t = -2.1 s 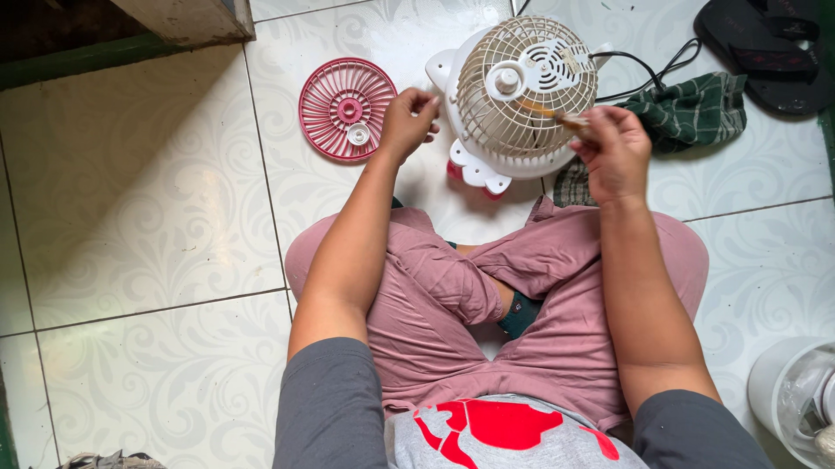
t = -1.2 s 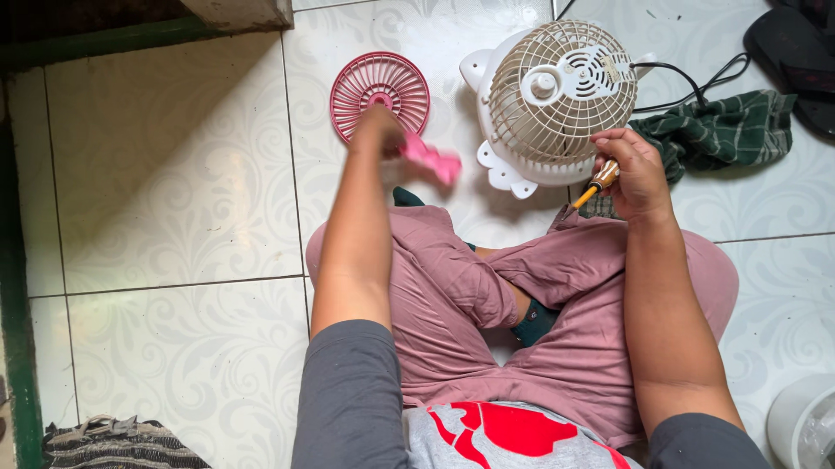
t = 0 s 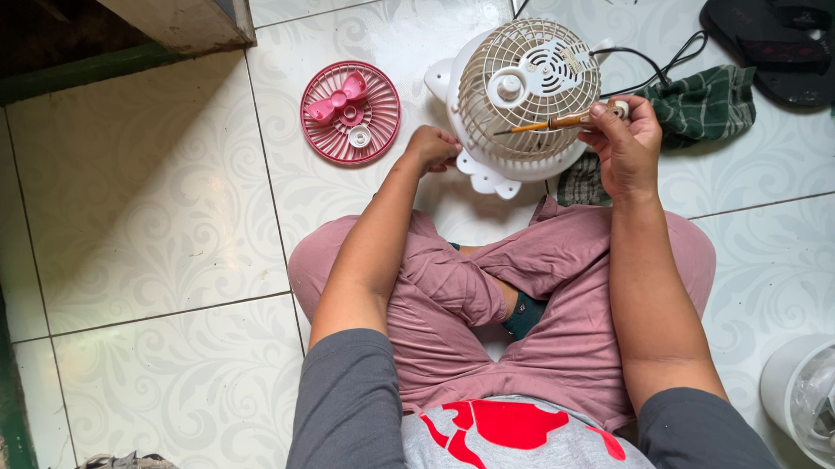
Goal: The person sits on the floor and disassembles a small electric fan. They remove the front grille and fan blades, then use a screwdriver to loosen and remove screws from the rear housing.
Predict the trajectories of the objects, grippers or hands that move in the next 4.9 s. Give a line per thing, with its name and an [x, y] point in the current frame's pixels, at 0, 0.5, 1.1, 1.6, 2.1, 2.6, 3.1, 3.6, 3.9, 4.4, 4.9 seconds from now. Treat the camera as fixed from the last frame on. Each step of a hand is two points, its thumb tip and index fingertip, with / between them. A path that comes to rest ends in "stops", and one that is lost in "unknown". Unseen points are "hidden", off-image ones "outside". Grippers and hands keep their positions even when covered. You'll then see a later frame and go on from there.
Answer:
small white electric fan: [524, 99] [532, 112] [533, 114] [547, 91] [548, 90] [548, 91] [544, 93] [544, 97] [544, 94] [519, 82] [501, 66]
yellow-shafted screwdriver: [564, 122] [578, 128] [572, 134] [511, 139] [511, 142] [515, 140] [516, 136] [497, 150] [504, 141] [493, 146] [500, 151]
left hand: [461, 148]/[458, 147] [462, 158]/[463, 168] [456, 158]/[453, 160] [482, 157]/[482, 168] [487, 162]/[484, 173] [486, 163]/[483, 173] [468, 181]/[461, 164] [476, 163]/[470, 161] [485, 152]/[482, 168] [475, 150]/[477, 166] [478, 157]/[481, 146]
right hand: [599, 108]/[614, 100] [606, 103]/[622, 96] [606, 100]/[610, 100] [508, 138]/[528, 114] [504, 145]/[522, 119] [507, 142]/[526, 114] [511, 136]/[530, 110] [490, 162]/[498, 132] [497, 152]/[510, 121] [494, 157]/[491, 132] [514, 166]/[495, 145]

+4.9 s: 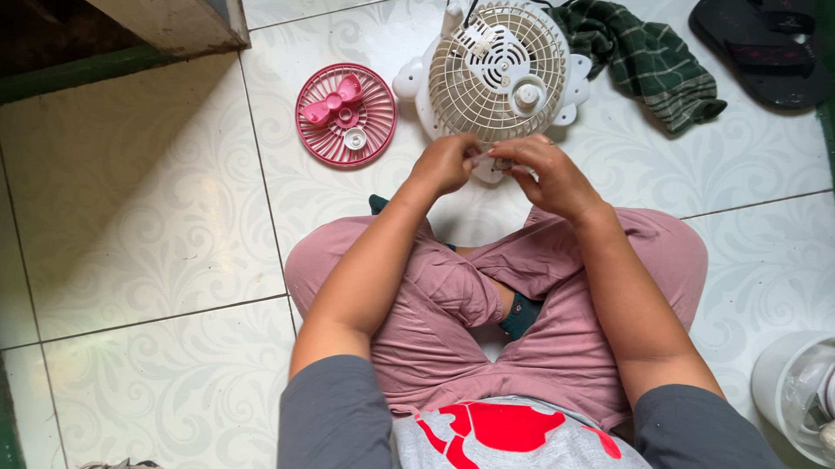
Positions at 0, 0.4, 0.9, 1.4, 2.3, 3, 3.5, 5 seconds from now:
yellow-shafted screwdriver: [497, 159] [506, 154] [503, 160] [506, 159] [503, 157] [516, 156] [507, 157] [503, 163]
left hand: [474, 164]/[477, 152] [502, 168]/[511, 143] [499, 176]/[510, 155] [504, 170]/[497, 152] [501, 173]/[512, 151] [499, 169]/[506, 150] [500, 173]/[501, 152] [497, 177]/[499, 154]
right hand: [511, 174]/[492, 153] [512, 169]/[510, 140] [501, 175]/[507, 158] [497, 168]/[507, 149] [508, 174]/[505, 152] [502, 170]/[520, 143] [498, 172]/[508, 144] [498, 173]/[510, 146]

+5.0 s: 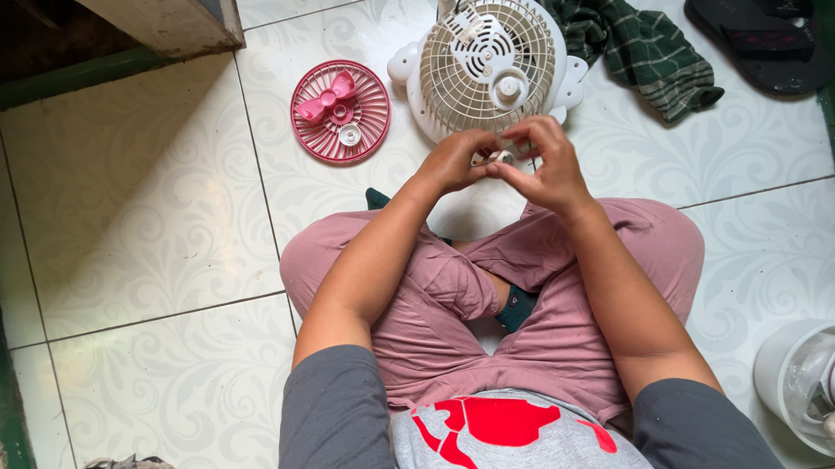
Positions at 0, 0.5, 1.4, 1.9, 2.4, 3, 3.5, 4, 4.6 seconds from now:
yellow-shafted screwdriver: [502, 159] [506, 146] [510, 144] [516, 139] [521, 139] [546, 132] [540, 132] [543, 128] [564, 128]
left hand: [496, 173]/[498, 150] [494, 164]/[494, 142] [494, 162]/[501, 143] [495, 160]/[501, 141] [495, 163]/[500, 146] [465, 157]/[468, 148] [454, 152]/[433, 148] [461, 166]/[465, 170] [460, 138]/[461, 145]
right hand: [496, 169]/[508, 141] [495, 159]/[507, 131] [505, 155]/[512, 128] [503, 150]/[521, 128] [506, 149]/[525, 127] [554, 132]/[560, 124] [538, 129]/[559, 127] [532, 120]/[553, 117] [562, 105]/[577, 112]

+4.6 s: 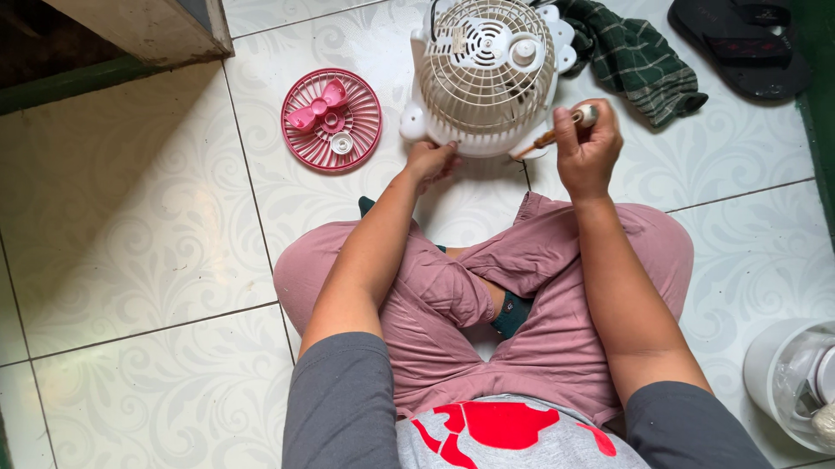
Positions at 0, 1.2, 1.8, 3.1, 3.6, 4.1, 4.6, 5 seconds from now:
yellow-shafted screwdriver: [558, 132] [487, 142] [484, 141] [493, 142] [498, 140] [497, 145] [497, 156] [498, 161]
left hand: [455, 142]/[457, 150] [479, 150]/[482, 127] [484, 153]/[489, 126] [485, 156]/[487, 134] [488, 151]/[488, 128] [490, 157]/[499, 134] [489, 166]/[508, 142] [488, 170]/[500, 152]
right hand: [556, 110]/[570, 116] [481, 149]/[487, 125] [484, 151]/[488, 135] [481, 156]/[495, 130] [492, 147]/[499, 124] [494, 155]/[491, 131] [494, 165]/[490, 143] [497, 171]/[487, 148]

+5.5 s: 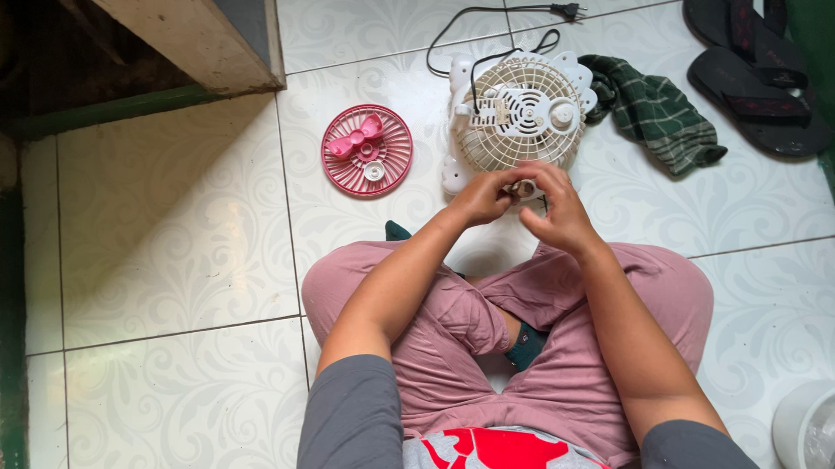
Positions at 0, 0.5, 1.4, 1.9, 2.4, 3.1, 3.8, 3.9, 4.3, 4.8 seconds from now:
yellow-shafted screwdriver: [522, 190] [530, 185] [529, 190] [519, 194] [527, 194] [533, 186] [547, 171] [536, 176] [515, 181] [504, 191]
left hand: [513, 199]/[526, 180] [518, 196]/[533, 176] [514, 203]/[526, 182] [513, 203]/[527, 185] [515, 204]/[527, 186] [509, 192]/[505, 178] [488, 202]/[484, 203] [489, 201]/[484, 203] [494, 204]/[490, 207] [486, 193]/[476, 186]
right hand: [521, 202]/[519, 175] [511, 202]/[527, 171] [513, 201]/[531, 178] [516, 203]/[517, 178] [522, 209]/[521, 183] [523, 191]/[534, 173] [548, 170]/[560, 146] [535, 175]/[544, 152] [513, 187]/[515, 162] [502, 201]/[507, 177]

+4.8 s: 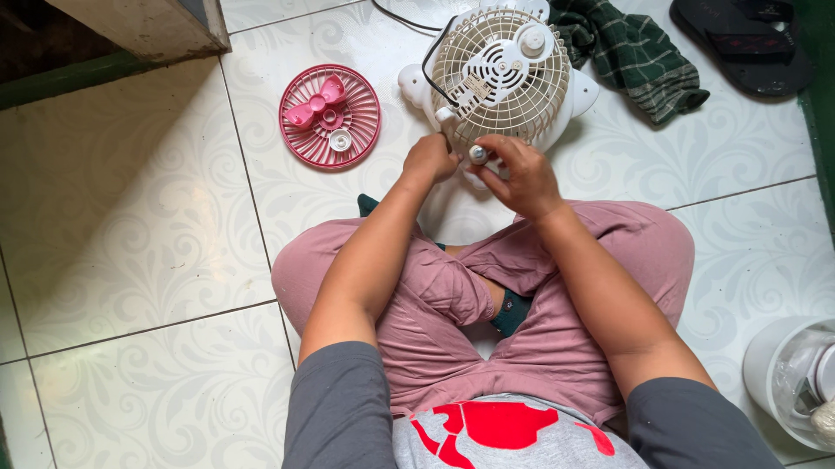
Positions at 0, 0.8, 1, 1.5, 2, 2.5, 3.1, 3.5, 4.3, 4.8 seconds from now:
yellow-shafted screwdriver: [478, 155] [496, 147] [492, 154] [489, 142] [495, 144] [499, 148] [503, 152] [500, 150] [503, 144] [510, 146]
left hand: [462, 158]/[451, 151] [488, 167]/[490, 156] [487, 169]/[497, 148] [487, 158]/[481, 145] [492, 161]/[485, 149] [494, 168]/[496, 149] [489, 167]/[494, 152] [495, 167]/[506, 141] [499, 164]/[491, 144] [501, 166]/[493, 144]
right hand: [477, 166]/[481, 140] [481, 160]/[497, 135] [490, 168]/[486, 141] [483, 153]/[496, 135] [488, 157]/[498, 134] [487, 163]/[499, 132] [493, 167]/[497, 132] [500, 167]/[493, 139] [493, 154]/[505, 131] [494, 154]/[507, 133]

